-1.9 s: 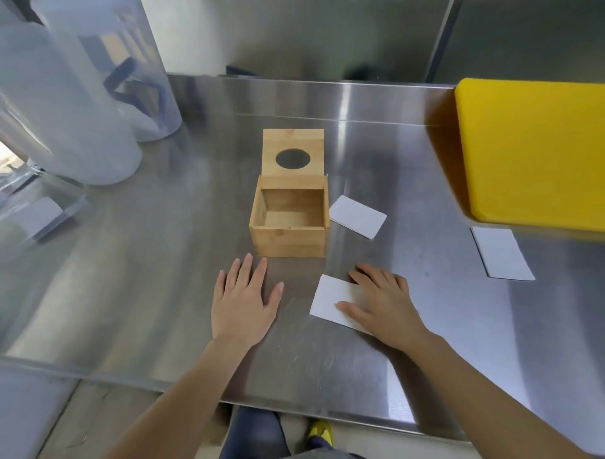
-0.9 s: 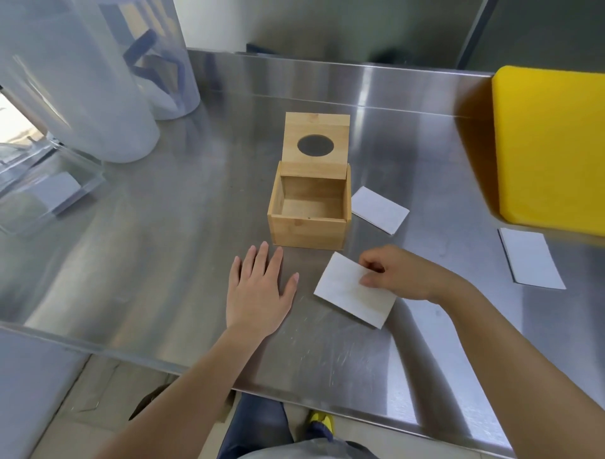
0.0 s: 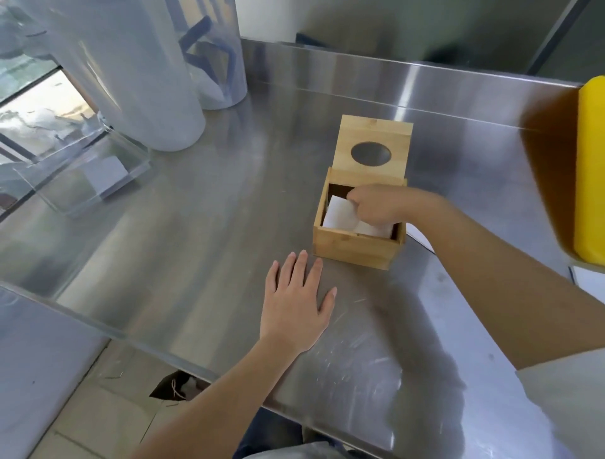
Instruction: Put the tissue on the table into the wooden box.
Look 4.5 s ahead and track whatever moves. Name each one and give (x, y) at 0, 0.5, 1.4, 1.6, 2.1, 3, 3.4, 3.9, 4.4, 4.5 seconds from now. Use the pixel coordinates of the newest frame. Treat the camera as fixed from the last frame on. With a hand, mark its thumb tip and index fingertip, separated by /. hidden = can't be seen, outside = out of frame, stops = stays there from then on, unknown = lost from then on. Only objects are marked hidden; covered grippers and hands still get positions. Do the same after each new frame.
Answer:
white folded tissue: (355, 219) (332, 218) (351, 224) (351, 224) (351, 224) hidden hidden hidden hidden hidden
white folded tissue: (419, 237) (419, 237) (419, 237) (430, 230) (435, 227) (350, 204) (354, 223) (343, 222) (355, 223) (355, 223)
right hand: (368, 209)/(365, 217) (340, 222)/(336, 217) (419, 201)/(423, 193) (413, 227)/(437, 210) (433, 219)/(432, 220) (369, 196)/(359, 198) (362, 212)/(360, 220) (350, 214)/(343, 219) (464, 180)/(450, 179) (517, 195)/(507, 195)

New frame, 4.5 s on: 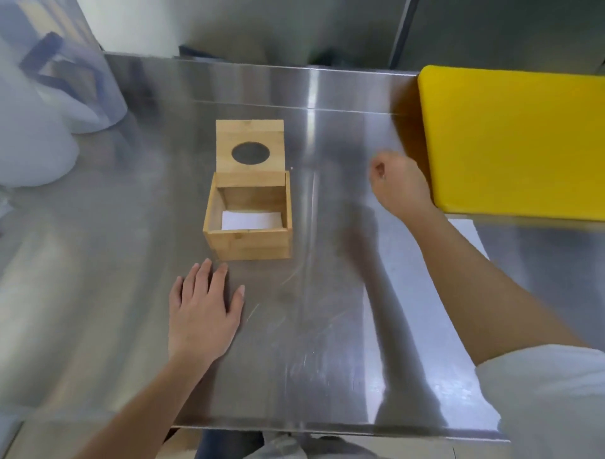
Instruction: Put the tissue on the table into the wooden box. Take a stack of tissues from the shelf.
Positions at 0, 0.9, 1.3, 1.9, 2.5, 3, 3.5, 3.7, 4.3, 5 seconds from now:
white folded tissue: (469, 237) (435, 240) (349, 187) (248, 214) (249, 222) (234, 223) (237, 230) (235, 228) (253, 222) (253, 222)
left hand: (238, 287)/(220, 272) (235, 290)/(219, 270) (239, 286)/(221, 269) (235, 290)/(222, 279) (235, 291)/(222, 277) (236, 291)/(222, 278) (238, 291)/(225, 282) (240, 296)/(229, 288) outside outside
right hand: (377, 169)/(372, 170) (437, 227)/(450, 223) (359, 168)/(350, 164) (257, 199)/(256, 199) (240, 216)/(244, 223) (245, 226)/(242, 222) (244, 233)/(232, 234) (238, 225)/(231, 224) (225, 22)/(220, 17) outside

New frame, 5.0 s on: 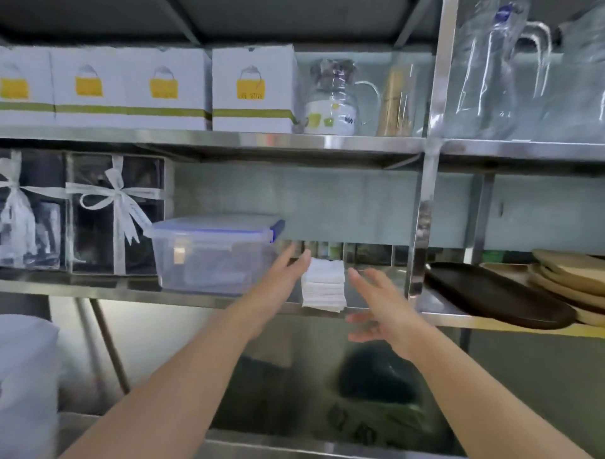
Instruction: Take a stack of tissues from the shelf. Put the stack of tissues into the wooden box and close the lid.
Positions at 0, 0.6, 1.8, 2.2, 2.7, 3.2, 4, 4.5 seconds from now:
stack of white tissues: (324, 285) (321, 282) outside outside hidden hidden hidden hidden
left hand: (312, 248)/(300, 239) (327, 295)/(322, 288) outside/(296, 450) outside unknown
right hand: (347, 269)/(359, 266) (329, 287)/(332, 289) outside/(327, 444) outside unknown

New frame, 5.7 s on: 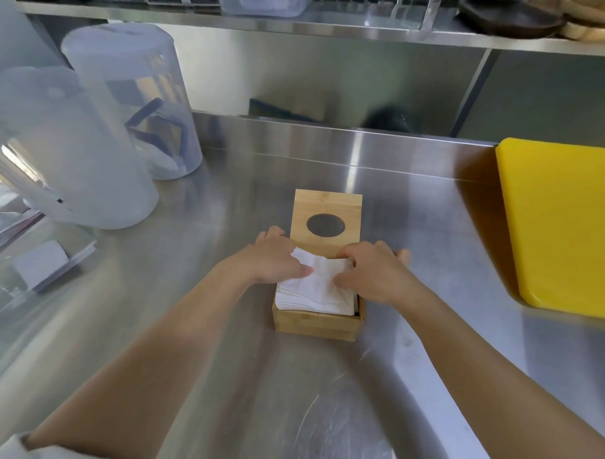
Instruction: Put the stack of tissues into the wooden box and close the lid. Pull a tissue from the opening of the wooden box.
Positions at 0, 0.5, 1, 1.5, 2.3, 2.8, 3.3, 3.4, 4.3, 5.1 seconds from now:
wooden box lid with oval hole: (325, 225) (325, 225) (325, 225) (325, 225) (325, 225) (327, 225) (327, 239) (327, 240) (321, 277) (319, 279)
left hand: (311, 266)/(300, 252) (308, 270)/(290, 278) (306, 269)/(299, 261) (320, 271)/(320, 263) (309, 269)/(311, 265) (292, 255)/(301, 231) (285, 256)/(298, 239) (277, 238)/(285, 233) (295, 286)/(302, 249) (337, 298)/(315, 238)
right hand: (341, 269)/(330, 262) (347, 275)/(336, 279) (339, 274)/(338, 282) (324, 282)/(323, 274) (341, 272)/(332, 274) (351, 263)/(346, 240) (360, 266)/(352, 245) (365, 246)/(353, 236) (344, 293)/(336, 258) (330, 273)/(311, 272)

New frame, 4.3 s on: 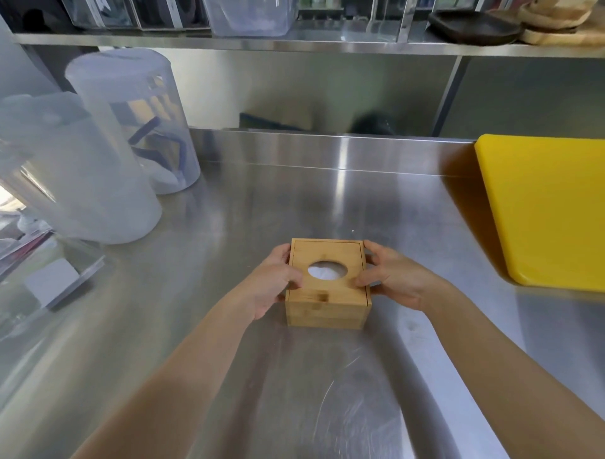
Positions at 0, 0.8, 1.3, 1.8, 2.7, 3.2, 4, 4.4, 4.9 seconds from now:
left hand: (303, 280)/(306, 246) (344, 286)/(318, 236) (340, 291)/(319, 237) (348, 284)/(320, 233) (347, 288)/(322, 241) (342, 284)/(332, 262) (333, 275)/(324, 252) (332, 278)/(318, 255) (336, 282)/(324, 248)
right hand: (350, 283)/(339, 252) (335, 266)/(316, 267) (328, 275)/(320, 247) (325, 257)/(322, 255) (335, 273)/(337, 280) (335, 274)/(338, 280) (332, 259)/(332, 265) (329, 257)/(339, 272) (333, 261)/(335, 266)

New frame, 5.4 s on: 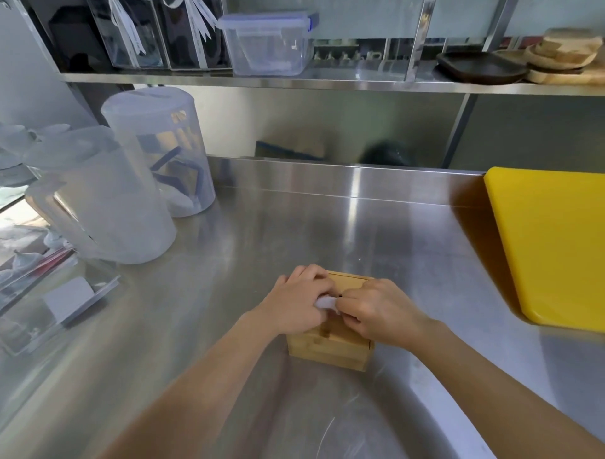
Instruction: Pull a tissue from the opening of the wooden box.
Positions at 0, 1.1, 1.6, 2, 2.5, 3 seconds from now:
left hand: (331, 306)/(339, 294) (327, 307)/(319, 308) (324, 289)/(322, 291) (331, 302)/(318, 300) (325, 279)/(323, 280) (317, 282)/(315, 285)
right hand: (347, 307)/(343, 315) (341, 294)/(346, 311) (341, 291)/(336, 298) (338, 288)/(343, 293) (331, 304)/(332, 294) (343, 293)/(343, 290)

